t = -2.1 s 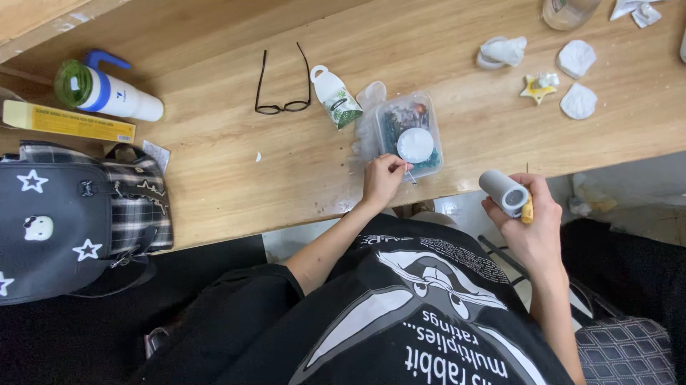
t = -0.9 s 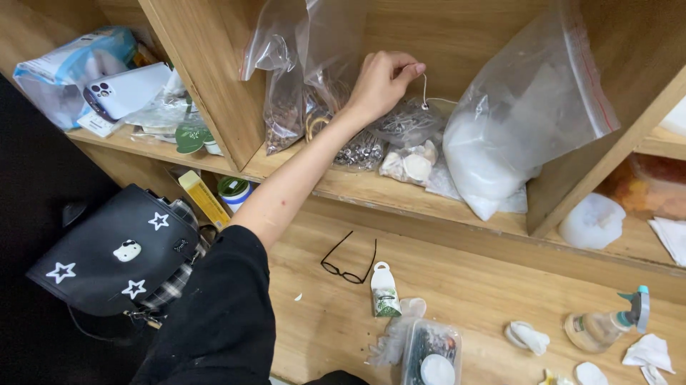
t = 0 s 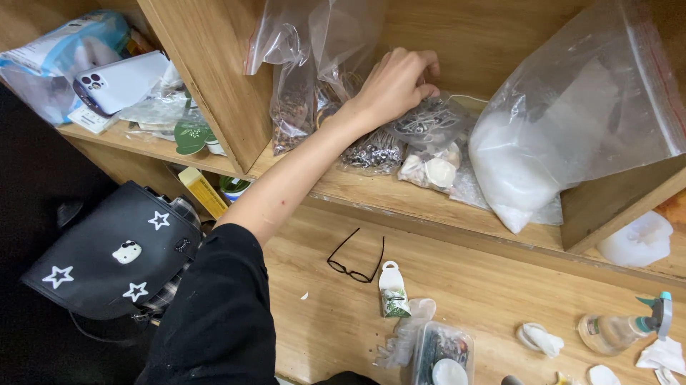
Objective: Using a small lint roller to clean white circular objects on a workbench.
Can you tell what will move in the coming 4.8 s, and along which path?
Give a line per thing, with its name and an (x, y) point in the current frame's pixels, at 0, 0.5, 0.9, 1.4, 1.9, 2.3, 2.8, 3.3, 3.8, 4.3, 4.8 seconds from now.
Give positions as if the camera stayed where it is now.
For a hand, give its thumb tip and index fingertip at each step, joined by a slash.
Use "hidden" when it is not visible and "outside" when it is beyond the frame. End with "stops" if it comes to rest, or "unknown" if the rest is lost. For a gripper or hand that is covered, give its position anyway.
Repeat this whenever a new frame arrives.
grey handheld mini fan: hidden outside outside outside outside (468, 325) (401, 321) (430, 341) (478, 374) outside (470, 360)
yellow-handled awl: hidden outside outside outside outside (475, 348) (495, 334) (499, 317) (483, 318) stops
white round mold: (450, 373) (450, 373) (450, 373) (450, 373) (450, 373) (450, 373) (450, 373) (450, 373) (450, 373) (450, 373) (446, 315)
long candle wick with metal tab: hidden hidden hidden (519, 291) (523, 344) (525, 334) stops

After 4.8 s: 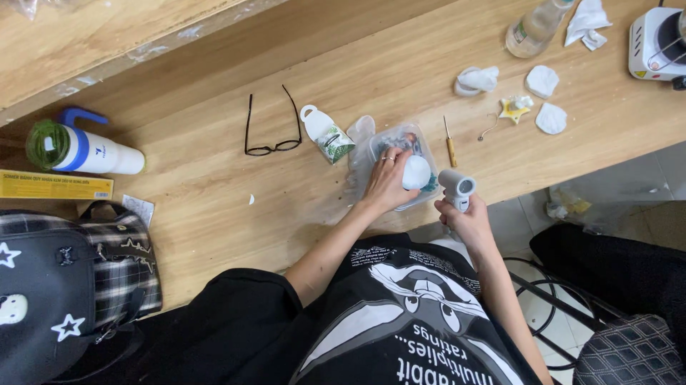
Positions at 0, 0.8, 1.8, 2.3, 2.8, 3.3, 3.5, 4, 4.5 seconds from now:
grey handheld mini fan: (458, 188) (476, 183) (445, 197) (444, 196) (458, 193) stops
white round mold: (415, 172) (425, 191) (410, 178) (408, 177) (411, 186) (411, 181) (412, 186) (416, 184) (414, 190)
left hand: (417, 195)/(408, 152) (415, 172)/(422, 173) (390, 156)/(407, 163) (394, 155)/(399, 166) (405, 161)/(413, 165) (397, 154)/(408, 160) (407, 160)/(415, 169) (402, 159)/(412, 168) (408, 159)/(416, 176)
right hand: (437, 205)/(443, 198) (446, 196)/(452, 187) (425, 217)/(430, 181) (425, 216)/(427, 201) (439, 215)/(436, 193) (437, 218)/(433, 197) stops

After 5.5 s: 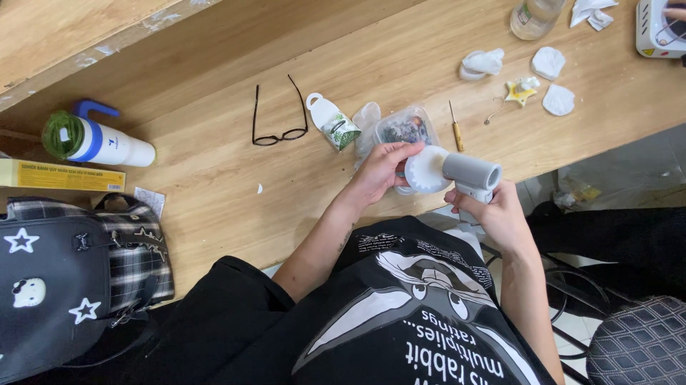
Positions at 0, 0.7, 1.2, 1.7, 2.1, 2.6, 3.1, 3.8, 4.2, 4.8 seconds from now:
grey handheld mini fan: (472, 175) (472, 177) (475, 176) (472, 176) (470, 177) (473, 175) (462, 177) (470, 176) (482, 172) (471, 192)
white round mold: (428, 169) (423, 165) (423, 175) (421, 166) (419, 168) (422, 171) (418, 155) (422, 162) (427, 162) (416, 157)
left hand: (416, 142)/(427, 151) (410, 136)/(424, 144) (426, 149)/(436, 159) (411, 134)/(426, 145) (420, 141)/(426, 151) (423, 143)/(433, 152) (410, 126)/(421, 130) (418, 133)/(429, 147) (415, 132)/(428, 143) (396, 119)/(438, 127)
right hand: (456, 201)/(450, 181) (450, 198)/(447, 178) (450, 197)/(448, 177) (453, 199)/(449, 179) (451, 198)/(449, 179) (451, 194)/(449, 177) (442, 200)/(440, 181) (451, 195)/(449, 175) (454, 191)/(453, 172) (444, 209)/(447, 176)

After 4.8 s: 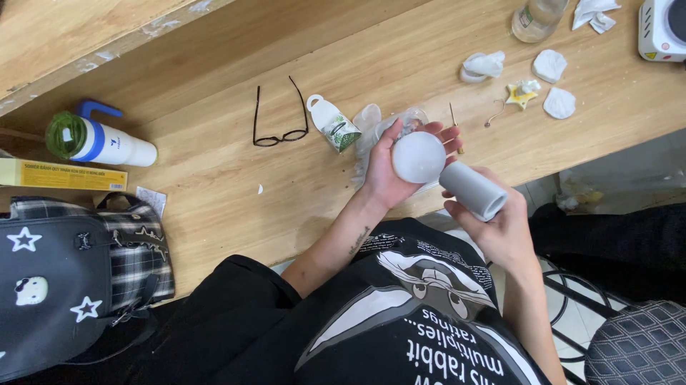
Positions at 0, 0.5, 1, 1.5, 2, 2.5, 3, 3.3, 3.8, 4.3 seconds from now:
grey handheld mini fan: (473, 191) (491, 177) (467, 168) (465, 146) (453, 146) (478, 139) (466, 160) (458, 168) (459, 168) (448, 172)
white round mold: (418, 157) (426, 161) (430, 168) (413, 158) (417, 161) (412, 158) (416, 156) (419, 151) (420, 148) (408, 152)
left hand: (399, 119)/(440, 127) (415, 125)/(447, 131) (426, 135)/(450, 141) (403, 128)/(421, 132) (410, 129)/(430, 132) (401, 133)/(418, 134) (409, 131)/(423, 131) (403, 131)/(416, 128) (400, 130)/(414, 126) (400, 128)/(410, 128)
right hand: (446, 209)/(449, 176) (453, 187)/(462, 167) (442, 181)/(453, 162) (438, 162)/(445, 157) (427, 166)/(434, 153) (459, 156)/(464, 148) (444, 178)/(448, 166) (437, 189)/(440, 172) (438, 186)/(446, 170) (428, 188)/(437, 165)

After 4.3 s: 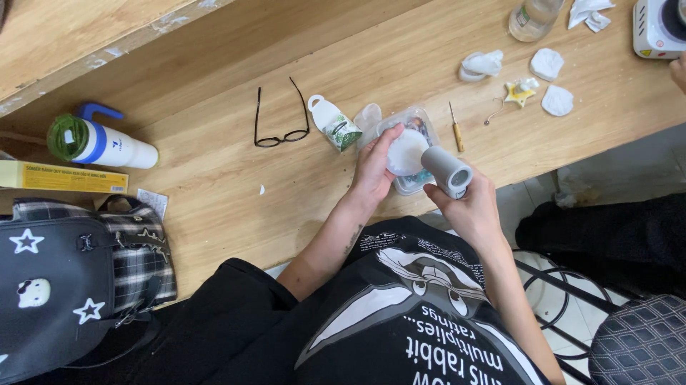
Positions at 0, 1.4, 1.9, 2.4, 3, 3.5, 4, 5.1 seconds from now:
grey handheld mini fan: (447, 171) (457, 169) (455, 169) (463, 171) (464, 171) (467, 169) stops
white round mold: (406, 152) (418, 159) (421, 146) (425, 155) (426, 154) (422, 156) (422, 159) (422, 162)
left hand: (398, 128)/(409, 128) (412, 132)/(425, 140) (398, 127)/(414, 125) (405, 132)/(418, 136) (407, 133)/(421, 130) (407, 132)/(421, 130) (415, 137)/(423, 139) (406, 132)/(421, 134)
right hand: (427, 187)/(436, 164) (436, 189)/(442, 171) (431, 189)/(437, 171) (436, 189)/(443, 170) (438, 189)/(444, 175) (440, 189)/(443, 170) (444, 192)/(447, 171) (445, 195)/(446, 173)

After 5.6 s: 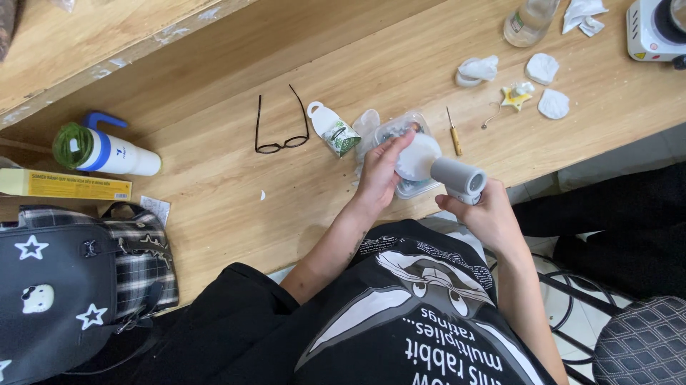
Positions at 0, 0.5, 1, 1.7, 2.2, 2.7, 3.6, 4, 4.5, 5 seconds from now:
grey handheld mini fan: (459, 179) (468, 171) (463, 174) (463, 174) (459, 176) (466, 171) (470, 175) (472, 174) (465, 175) (465, 174)
white round mold: (417, 156) (420, 153) (420, 152) (422, 161) (421, 170) (423, 157) (424, 161) (423, 164) (423, 156) (420, 158)
right hand: (438, 200)/(442, 181) (443, 193)/(445, 174) (439, 195)/(442, 178) (439, 194)/(442, 172) (436, 196)/(440, 158) (444, 192)/(445, 174) stops

